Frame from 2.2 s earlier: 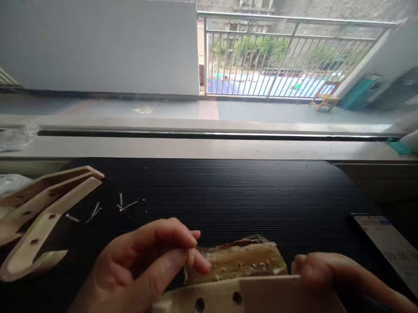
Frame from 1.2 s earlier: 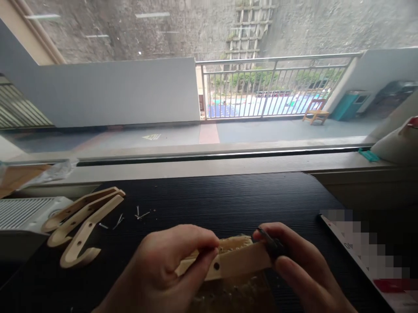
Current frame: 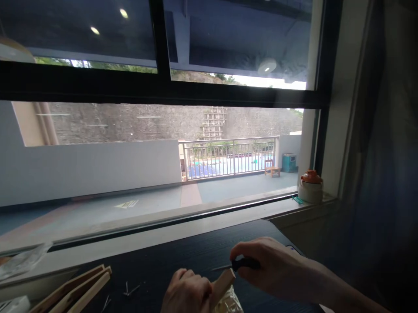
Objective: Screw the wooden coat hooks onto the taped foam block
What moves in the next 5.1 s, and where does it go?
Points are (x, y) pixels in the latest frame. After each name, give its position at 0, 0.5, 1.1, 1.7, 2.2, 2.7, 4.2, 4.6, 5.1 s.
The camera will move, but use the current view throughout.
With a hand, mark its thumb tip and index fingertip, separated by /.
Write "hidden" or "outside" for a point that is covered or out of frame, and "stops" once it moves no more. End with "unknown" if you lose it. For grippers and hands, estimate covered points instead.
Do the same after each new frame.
wooden coat hook: hidden (214, 292) (211, 297) (212, 298) (211, 298) (212, 296) (208, 301) (211, 299) (213, 297)
black-handled screwdriver: (239, 263) (227, 281) (218, 284) (217, 286) (205, 273) (204, 271) (197, 281) (202, 278) (203, 273)
right hand: (247, 271)/(234, 266) (233, 287)/(224, 289) (225, 288)/(225, 299) (224, 290)/(226, 301) (211, 280)/(205, 283) (212, 281)/(206, 277) (203, 282)/(209, 283) (210, 281)/(211, 282) (209, 281)/(207, 282)

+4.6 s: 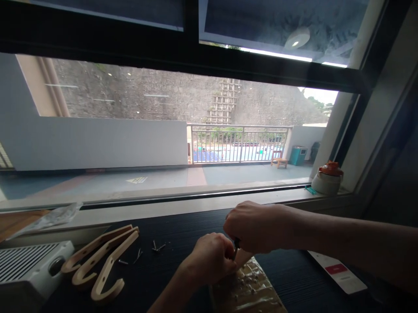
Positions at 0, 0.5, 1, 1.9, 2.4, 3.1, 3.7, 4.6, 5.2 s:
black-handled screwdriver: (236, 243) (237, 238) (233, 238) (231, 238) (234, 233) (232, 237) (235, 235) (231, 230) (233, 231)
right hand: (247, 246)/(246, 247) (246, 245)/(241, 246) (242, 240)/(246, 247) (235, 246)/(236, 238) (238, 241)/(240, 240) (240, 251)/(237, 241) (241, 244)/(240, 241) (234, 237)/(232, 234) (238, 241)/(237, 239)

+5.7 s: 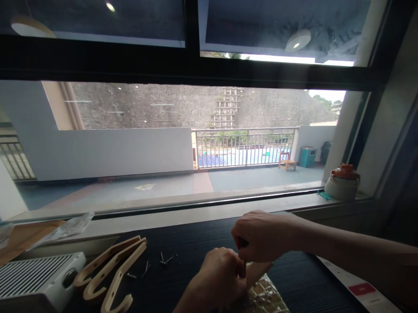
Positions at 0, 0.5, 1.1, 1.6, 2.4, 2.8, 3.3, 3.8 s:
right hand: (246, 257)/(244, 256) (248, 256)/(253, 257) (252, 260)/(253, 256) (249, 256)/(249, 252) (253, 252)/(244, 252) (254, 257)/(252, 252) (248, 253)/(248, 253) (238, 238)/(244, 244)

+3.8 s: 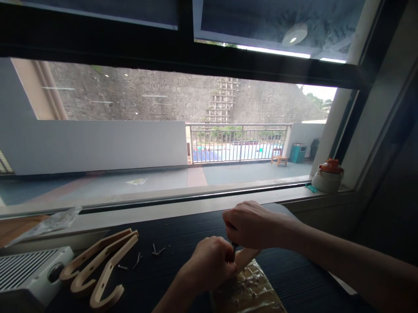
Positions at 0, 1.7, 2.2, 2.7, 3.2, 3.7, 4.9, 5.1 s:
wooden coat hook: (240, 261) (228, 270) (224, 262) (221, 256) (219, 251) stops
black-handled screwdriver: (234, 240) (237, 240) (236, 237) (225, 224) (225, 225) (226, 223) (246, 209) (247, 217)
tape-wrapped foam block: (247, 290) hidden hidden hidden (236, 273) stops
right hand: (229, 227)/(234, 233) (235, 234)/(232, 236) (233, 232)/(231, 233) (224, 225)/(222, 223) (223, 220)/(221, 218) (224, 220)/(222, 219) (254, 205)/(246, 205) (253, 216)/(246, 216)

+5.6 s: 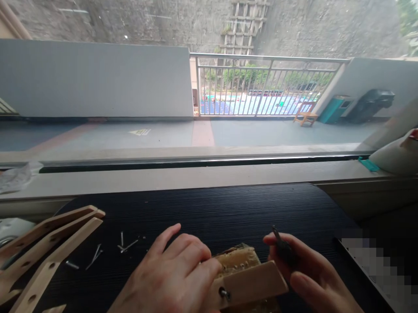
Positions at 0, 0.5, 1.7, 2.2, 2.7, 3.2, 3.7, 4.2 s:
wooden coat hook: (238, 289) (245, 288) (244, 303) (237, 304) (233, 310) (232, 300) (235, 288) (235, 296)
black-handled screwdriver: (283, 249) (285, 271) (300, 280) outside outside outside outside (226, 292)
left hand: (214, 311)/(220, 277) (227, 306)/(232, 295) outside outside/(221, 312) outside/(221, 312) (233, 311)/outside (221, 301)/(218, 301) (228, 308)/outside
right hand: (288, 272)/(268, 239) (275, 296)/(260, 259) (320, 306)/(294, 272) unknown

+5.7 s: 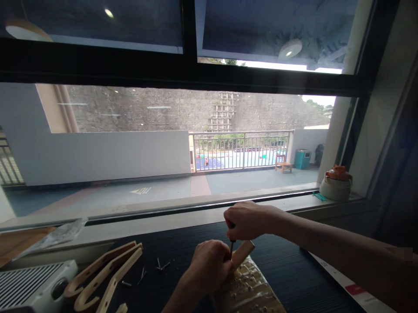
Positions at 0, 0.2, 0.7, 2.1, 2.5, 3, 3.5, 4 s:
right hand: (233, 237)/(232, 232) (238, 239)/(230, 235) (234, 236)/(227, 232) (231, 239)/(225, 235) (228, 238)/(227, 232) (228, 239)/(229, 235) (235, 245)/(232, 240) (233, 247)/(230, 241)

